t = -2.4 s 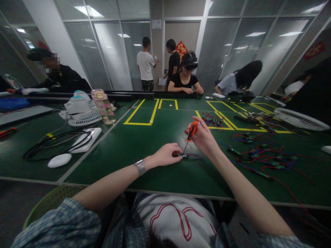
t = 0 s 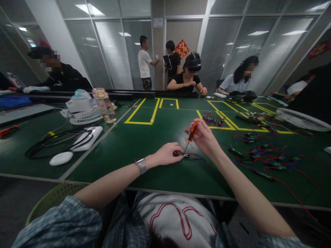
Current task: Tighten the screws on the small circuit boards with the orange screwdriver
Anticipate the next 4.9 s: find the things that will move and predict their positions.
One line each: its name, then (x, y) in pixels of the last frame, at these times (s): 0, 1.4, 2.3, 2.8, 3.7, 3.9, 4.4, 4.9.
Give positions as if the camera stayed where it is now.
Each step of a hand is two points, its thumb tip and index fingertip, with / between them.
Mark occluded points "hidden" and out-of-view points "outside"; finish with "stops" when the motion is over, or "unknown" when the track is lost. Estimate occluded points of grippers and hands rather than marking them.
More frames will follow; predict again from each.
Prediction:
right hand: (198, 124)/(195, 121) (199, 121)/(195, 122) (199, 122)/(196, 124) (197, 123)/(193, 120) (192, 127)/(196, 122) (196, 126)/(194, 122) stops

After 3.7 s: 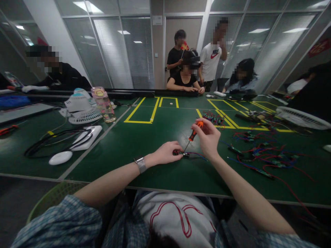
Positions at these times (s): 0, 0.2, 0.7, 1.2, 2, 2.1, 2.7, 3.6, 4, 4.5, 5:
right hand: (192, 126)/(195, 121) (196, 125)/(194, 121) (195, 124)/(193, 120) (197, 123)/(193, 119) (197, 123)/(194, 119) (198, 123)/(194, 120) (199, 121)/(195, 121) (200, 119)/(195, 121) (198, 122)/(195, 119) (195, 124)/(194, 120) (198, 122)/(194, 120)

